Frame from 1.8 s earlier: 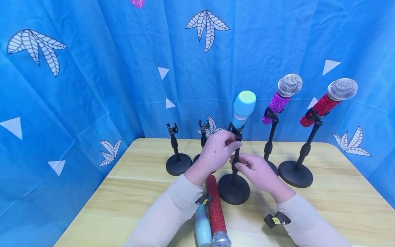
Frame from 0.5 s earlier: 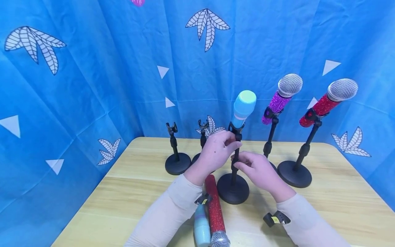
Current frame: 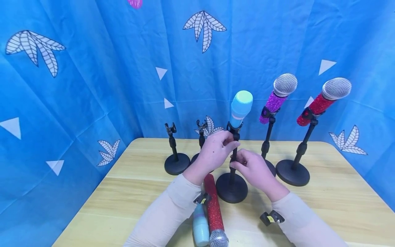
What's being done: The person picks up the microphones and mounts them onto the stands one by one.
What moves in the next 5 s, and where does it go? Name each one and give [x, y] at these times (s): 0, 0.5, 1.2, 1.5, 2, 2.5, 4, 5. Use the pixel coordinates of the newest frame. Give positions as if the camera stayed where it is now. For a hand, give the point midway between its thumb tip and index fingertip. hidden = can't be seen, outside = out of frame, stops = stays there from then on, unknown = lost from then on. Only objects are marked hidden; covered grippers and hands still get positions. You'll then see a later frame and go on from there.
light blue microphone: [239, 110] [239, 109] [239, 110] [239, 110] [237, 104] [236, 99] stops
black microphone stand: [233, 169] [233, 170] [230, 164] [230, 164] [226, 156] [227, 150] [219, 142] [219, 142]
left hand: [234, 143] [234, 146] [226, 194] [226, 201] [225, 192] [225, 182] [210, 164] [192, 138]
right hand: [231, 164] [231, 166] [235, 192] [235, 200] [234, 193] [233, 182] [224, 178] [215, 204]

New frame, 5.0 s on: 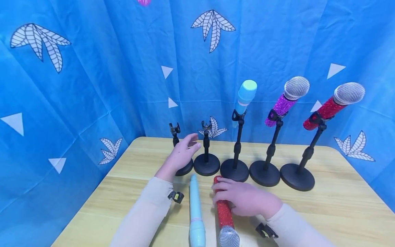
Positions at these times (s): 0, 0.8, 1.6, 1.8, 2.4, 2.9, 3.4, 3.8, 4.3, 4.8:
red glitter microphone: [225, 215] [230, 175] [236, 161] [238, 157] [225, 129] [215, 122] [210, 126] [209, 122] [210, 121] [207, 125]
black microphone stand: [206, 145] [206, 147] [207, 161] [209, 166] [210, 170] stops
left hand: [197, 139] [206, 136] [206, 153] [208, 157] [211, 162] stops
right hand: [219, 207] [223, 179] [229, 164] [231, 159] [218, 133] [208, 124] [202, 131] [201, 138] stops

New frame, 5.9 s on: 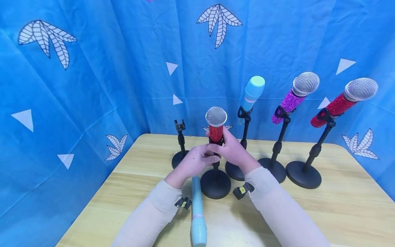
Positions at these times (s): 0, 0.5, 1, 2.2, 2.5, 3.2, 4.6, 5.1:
right hand: [206, 137] [207, 137] [208, 137] [217, 191] stops

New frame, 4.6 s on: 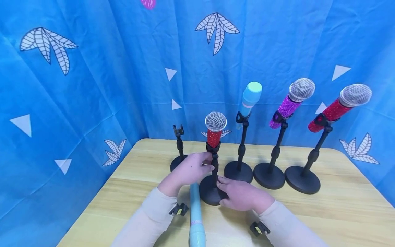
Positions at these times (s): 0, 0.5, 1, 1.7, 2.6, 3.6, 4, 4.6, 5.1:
red glitter microphone: [214, 134] [214, 134] [214, 134] [214, 134] [214, 116] [215, 107] stops
black microphone stand: [214, 175] [214, 175] [215, 175] [215, 176] [214, 169] [215, 165] stops
left hand: [213, 166] [214, 165] [214, 165] [214, 161] [214, 148] [215, 141] stops
right hand: [217, 194] [216, 194] [216, 191] [209, 162] [209, 168] [208, 163] [211, 166] [210, 164] [210, 162]

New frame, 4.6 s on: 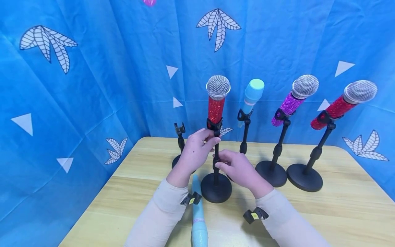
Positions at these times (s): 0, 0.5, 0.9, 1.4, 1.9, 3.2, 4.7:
red glitter microphone: [216, 106] [216, 106] [216, 106] [216, 106] [217, 107] [215, 107] [208, 96]
black microphone stand: [216, 163] [216, 163] [216, 163] [216, 164] [216, 164] [217, 165] [210, 149]
left hand: [216, 140] [217, 140] [217, 140] [217, 141] [217, 141] [212, 171] [205, 176]
right hand: [212, 163] [211, 161] [212, 164] [212, 164] [211, 164] [217, 180] [211, 176]

